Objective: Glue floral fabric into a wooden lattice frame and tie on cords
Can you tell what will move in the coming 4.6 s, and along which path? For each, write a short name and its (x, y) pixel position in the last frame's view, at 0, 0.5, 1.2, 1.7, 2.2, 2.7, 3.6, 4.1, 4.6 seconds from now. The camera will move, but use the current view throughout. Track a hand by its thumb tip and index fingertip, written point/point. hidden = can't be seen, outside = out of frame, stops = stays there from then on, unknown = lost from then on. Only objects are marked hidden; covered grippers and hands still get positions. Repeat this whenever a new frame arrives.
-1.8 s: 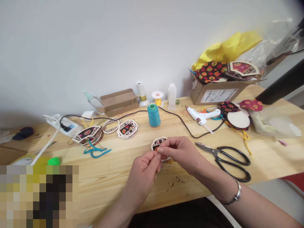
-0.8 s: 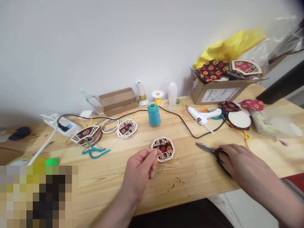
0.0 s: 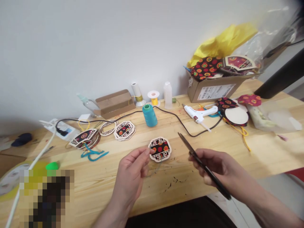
black-handled scissors: (204, 166) (192, 171) (179, 167) (179, 166) (204, 173) (221, 154) (224, 157) stops
thin teal cord: (149, 151) (147, 149) (150, 152) (150, 152) (140, 148) (124, 189) (139, 161) (136, 162) (140, 194)
left hand: (151, 149)/(153, 151) (147, 147)/(149, 150) (151, 153)/(155, 153) (151, 154)/(154, 154) (141, 147)/(143, 148) (122, 159)/(122, 161) (139, 160)/(143, 165) (137, 160)/(142, 164) (143, 156)/(147, 158)
right hand: (196, 175)/(191, 164) (186, 178)/(188, 182) (170, 176)/(186, 176) (169, 176)/(188, 175) (206, 177)/(210, 177) (222, 154)/(226, 158) (156, 134)/(161, 138) (136, 46)/(140, 56) (177, 114)/(183, 124)

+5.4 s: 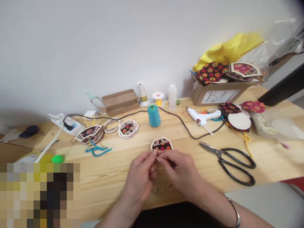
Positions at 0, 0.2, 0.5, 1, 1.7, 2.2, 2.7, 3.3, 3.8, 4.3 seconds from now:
left hand: (158, 151)/(161, 155) (158, 150)/(162, 154) (157, 150)/(161, 154) (156, 150)/(159, 153) (156, 150)/(158, 153) (156, 150)/(156, 154) (161, 154)/(161, 158) (164, 157)/(165, 163) (161, 155)/(160, 158) (163, 156)/(162, 165)
right hand: (161, 159)/(156, 165) (161, 160)/(154, 163) (161, 160)/(155, 164) (162, 165)/(161, 172) (163, 166)/(162, 173) (162, 167)/(160, 174) (160, 158)/(158, 153) (164, 153)/(165, 158) (164, 155)/(162, 153) (165, 155)/(164, 161)

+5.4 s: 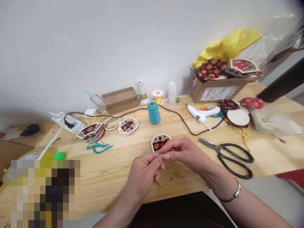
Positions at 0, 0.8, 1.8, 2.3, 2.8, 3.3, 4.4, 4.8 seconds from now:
thin teal cord: (157, 183) (158, 181) (166, 153) (177, 138) (164, 162) (163, 167) (156, 179) (159, 179)
left hand: (165, 155)/(166, 163) (164, 152)/(168, 156) (166, 156)/(168, 164) (155, 147)/(157, 136) (166, 155)/(176, 169) (168, 155)/(170, 161) (159, 149)/(162, 152) (158, 151)/(162, 152)
right hand: (163, 157)/(161, 153) (164, 146)/(168, 152) (170, 141)/(172, 145) (194, 127)/(199, 134) (171, 155)/(172, 164) (174, 187)/(166, 193) (167, 216)/(164, 223) (165, 152)/(162, 153)

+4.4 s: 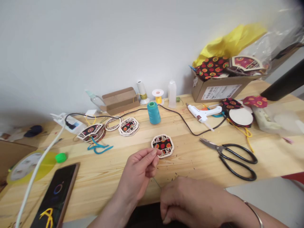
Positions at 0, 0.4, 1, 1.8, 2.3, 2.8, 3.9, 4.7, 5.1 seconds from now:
black-handled scissors: (228, 155) (228, 155) (228, 155) (228, 155) (224, 153) (225, 152) (177, 164) (173, 162) (195, 169)
thin teal cord: (156, 181) (158, 181) (159, 182) (158, 181) (155, 179) (154, 178) (151, 179) (150, 179) (148, 177)
left hand: (159, 150)/(162, 153) (157, 152)/(162, 153) (160, 157)/(163, 166) (156, 152)/(161, 154) (154, 149)/(157, 151) (152, 148)/(154, 147) (148, 150)/(152, 152) (149, 150)/(152, 152) (144, 148)/(146, 149)
right hand: (167, 219)/(164, 226) (165, 154)/(161, 155) (156, 153)/(160, 154) (194, 147)/(191, 148) (229, 159)/(224, 151) (232, 158)/(228, 150) (167, 160)/(175, 180) (162, 169)/(177, 176) (186, 177)/(201, 174)

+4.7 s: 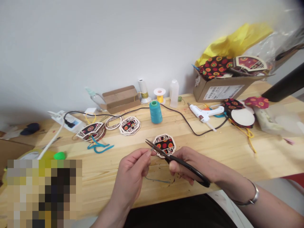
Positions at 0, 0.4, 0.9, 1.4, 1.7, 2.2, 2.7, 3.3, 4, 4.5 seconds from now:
black-handled scissors: (178, 163) (199, 170) (225, 156) stops
thin teal cord: (154, 179) (152, 177) (152, 177) (150, 182) (148, 183) (146, 183) (151, 184) (158, 180) stops
left hand: (152, 150)/(155, 152) (147, 148)/(149, 149) (150, 147)/(153, 150) (149, 151)/(153, 154) (144, 153)/(150, 157) (145, 153)/(151, 158) (149, 151)/(154, 156) (158, 150)/(162, 153) (162, 151)/(166, 152) (163, 152)/(166, 152)
right hand: (166, 169)/(180, 176) (190, 178)/(204, 174) (226, 164)/(228, 162) (179, 133)/(158, 132) (160, 134)/(156, 135) unknown

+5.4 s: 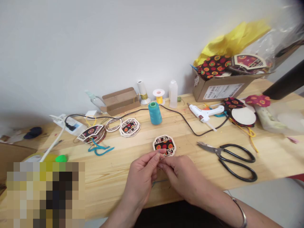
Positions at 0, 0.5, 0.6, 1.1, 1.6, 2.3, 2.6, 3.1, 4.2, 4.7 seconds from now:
thin teal cord: (158, 181) (158, 181) (158, 181) (160, 181) (165, 161) (168, 160) (169, 158) (167, 156) (169, 170) (166, 174)
left hand: (161, 154)/(164, 151) (161, 155)/(165, 154) (161, 155)/(164, 154) (163, 159)/(168, 157) (168, 162)/(174, 162) (168, 159)/(175, 166) (170, 160)/(173, 167) (169, 160)/(171, 168) (168, 163)/(182, 176) (168, 159)/(172, 167)
right hand: (161, 163)/(158, 171) (161, 164)/(156, 169) (163, 165)/(159, 171) (171, 152)/(168, 147) (166, 160)/(168, 162) (170, 151)/(174, 158) (170, 150)/(174, 157) (167, 158)/(167, 157) (178, 163)/(179, 172) (173, 216)/(171, 221)

